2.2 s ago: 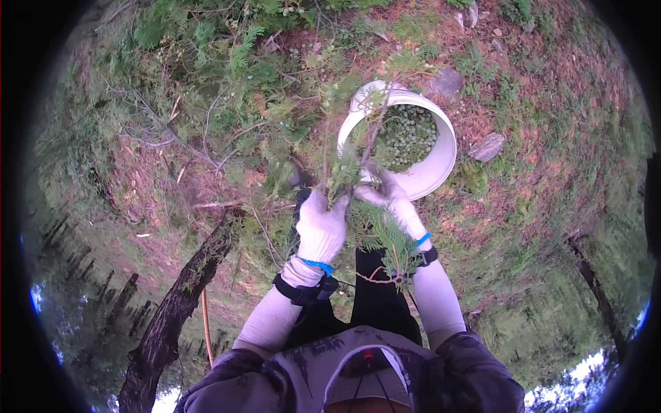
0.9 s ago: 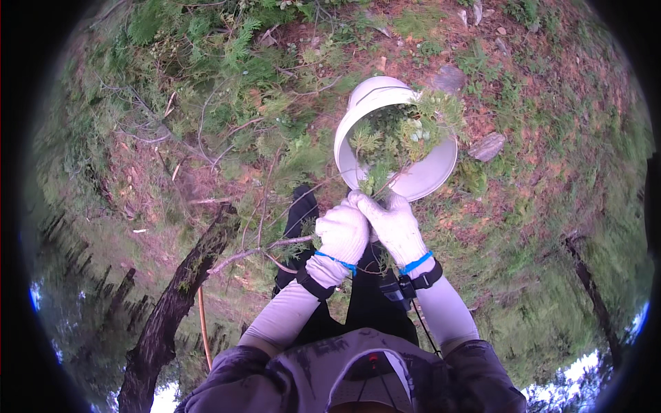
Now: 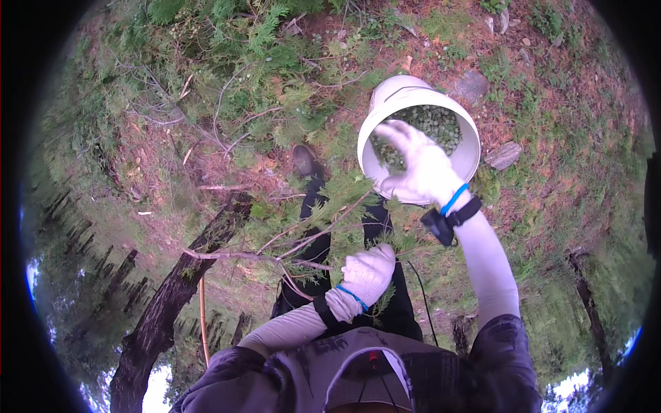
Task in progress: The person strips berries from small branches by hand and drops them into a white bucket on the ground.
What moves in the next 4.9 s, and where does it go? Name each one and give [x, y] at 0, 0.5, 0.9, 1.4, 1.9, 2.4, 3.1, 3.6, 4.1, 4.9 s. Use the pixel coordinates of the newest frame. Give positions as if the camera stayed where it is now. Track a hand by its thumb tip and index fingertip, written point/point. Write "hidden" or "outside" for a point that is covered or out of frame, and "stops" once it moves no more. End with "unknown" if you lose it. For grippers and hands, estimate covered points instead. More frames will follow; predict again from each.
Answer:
forked cedar branch: [305, 240] [316, 220] [313, 232] [311, 230] [295, 243] [305, 245] [269, 235] [289, 224] hidden hidden
long curved cedar branch: [232, 81] [232, 81] [232, 81] [232, 81] [232, 81] [232, 81] [232, 81] [232, 81] [232, 81] [196, 152]
left hand: [374, 253]/[378, 258] [380, 258]/[369, 209] [333, 236]/[312, 224] [345, 254]/[333, 227] [341, 250]/[331, 241] [337, 247]/[335, 247] [316, 256]/[320, 242] [285, 244]/[279, 231] [275, 207]/[267, 190] [251, 203]/[244, 208]
right hand: [389, 183]/[381, 128] [380, 214]/[380, 212] [453, 150]/[455, 134] [407, 187]/[399, 180] [379, 147]/[375, 147] [389, 150]/[388, 151] [394, 158]/[400, 152] [431, 153]/[444, 144] [309, 153]/[317, 147] [337, 197]/[340, 191]

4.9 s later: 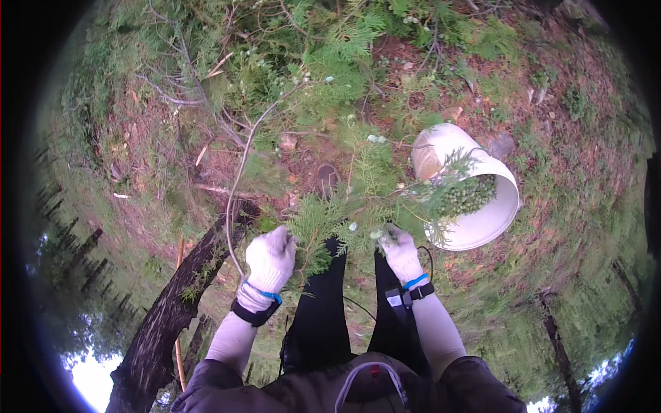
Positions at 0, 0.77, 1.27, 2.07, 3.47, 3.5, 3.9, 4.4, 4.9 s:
long curved cedar branch: [320, 191] [441, 217] [447, 234] [409, 224] [390, 234] [387, 235] [377, 221] [391, 228] [361, 240]
left hand: [294, 237]/[285, 241] [418, 273]/[404, 279] [418, 292]/[402, 296] [396, 296]/[386, 299] [354, 245]/[367, 256] [355, 246]/[368, 255] [351, 209]/[344, 218] [339, 192]/[337, 204] [326, 226]/[335, 242]
right hand: [378, 236]/[377, 229] [472, 201]/[459, 193] [460, 197]/[456, 194] [438, 190]/[438, 196] [393, 240]/[428, 183] [382, 237]/[411, 181] [370, 277]/[362, 261] [394, 299]/[389, 304] [399, 204]/[402, 169]

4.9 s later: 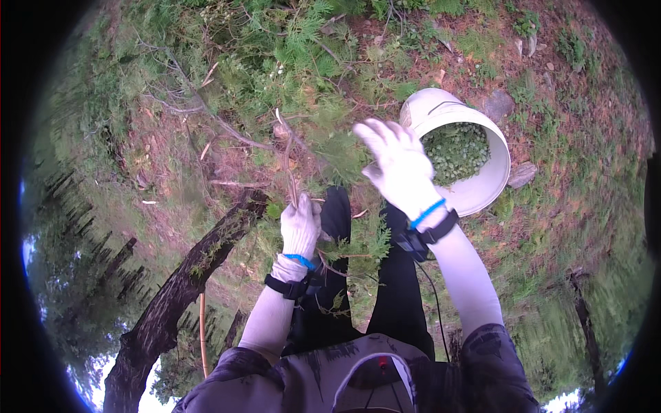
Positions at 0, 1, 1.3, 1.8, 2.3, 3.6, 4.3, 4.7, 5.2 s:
long curved cedar branch: [315, 196] [324, 207] [305, 202] [296, 204] [282, 216] [326, 202] [341, 196] [331, 202] [276, 213]
left hand: [303, 193]/[314, 209] [296, 195]/[303, 184] [241, 184]/[248, 182] [228, 183]/[237, 180] [201, 198]/[205, 198] [293, 164]/[296, 170] [329, 199]/[326, 200] [294, 184]/[291, 190] [196, 201]/[225, 197]
right hand: [367, 165]/[359, 128] [325, 234]/[337, 251] [417, 223]/[432, 213] [306, 204]/[341, 164] [385, 215]/[388, 214] [327, 237]/[315, 234] [339, 279]/[341, 279] [415, 215]/[435, 189] [341, 203]/[346, 202]

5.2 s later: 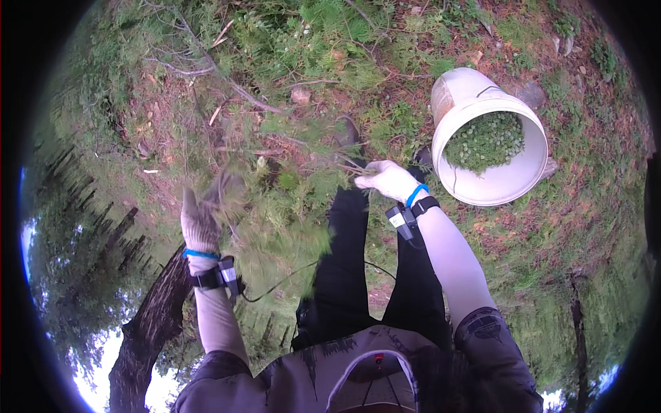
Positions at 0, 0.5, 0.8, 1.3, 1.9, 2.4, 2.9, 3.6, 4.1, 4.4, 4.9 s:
long curved cedar branch: [284, 191] [341, 166] [315, 143] [310, 163] [285, 263] hidden hidden hidden hidden hidden hidden
bushy berry-laden cedar branch: hidden hidden hidden hidden [278, 42] [306, 46] [287, 51] [238, 63] [318, 57] [402, 69] [288, 130]
left hand: [190, 181]/[224, 174] [343, 143]/[353, 148] [285, 133]/[295, 145] [312, 173]/[308, 173] [298, 328]/[292, 323] [308, 75]/[309, 72] [299, 85]/[299, 75] [221, 73]/[222, 65] [256, 106]/[287, 78] [298, 121]/[384, 106] [201, 173]/[200, 202]
right hand: [357, 181]/[361, 179] [349, 200]/[342, 203] [356, 242]/[359, 244] [353, 258]/[367, 250] [442, 212]/[451, 187] [319, 178]/[327, 168] [327, 196]/[334, 187] [344, 211]/[351, 203] [359, 173]/[369, 140] [401, 170]/[404, 158] [425, 117]/[394, 117]

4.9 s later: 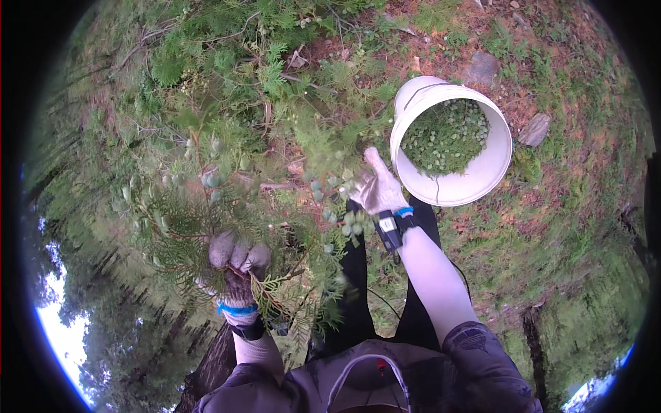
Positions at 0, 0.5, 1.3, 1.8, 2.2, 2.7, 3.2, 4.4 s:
bushy berry-laden cedar branch: [243, 212] [417, 160] [441, 167] [430, 172] [430, 180] [416, 187] [414, 182] [297, 299]
left hand: [204, 247]/[210, 262] [411, 221]/[408, 182] [424, 201]/[429, 196] [405, 198]/[412, 213] [401, 203]/[408, 234] [416, 218]/[414, 244] [416, 232]/[404, 241] [332, 318]/[327, 319]
right hand: [376, 148]/[366, 156] [439, 207]/[440, 190] [450, 186]/[442, 182] [419, 179]/[410, 184] [465, 159]/[449, 169] [416, 135]/[415, 140] [430, 169]/[437, 177] [373, 197]/[377, 186]

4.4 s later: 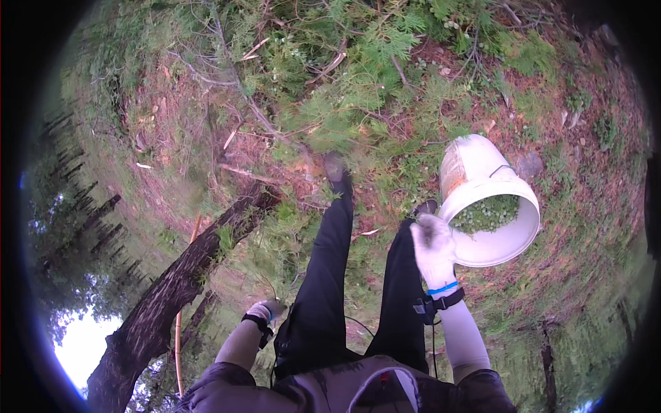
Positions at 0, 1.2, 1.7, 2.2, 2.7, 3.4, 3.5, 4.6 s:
small leafy cedar sprig: hidden [410, 173] [447, 257] [447, 246] [414, 266] [408, 283] [406, 277] hidden
left hand: [286, 306]/[277, 302] [355, 244]/[361, 227] [447, 305]/[454, 304] [426, 280]/[417, 267] [403, 292]/[410, 276] [402, 304]/[403, 290] [399, 301]/[397, 287] [251, 111]/[244, 109]
right hand: [415, 227]/[423, 219] [373, 221]/[378, 207] [478, 223]/[474, 220] [468, 253]/[482, 251] [476, 255]/[470, 235] [432, 264]/[434, 258] [447, 252]/[449, 246] [357, 246]/[365, 238]

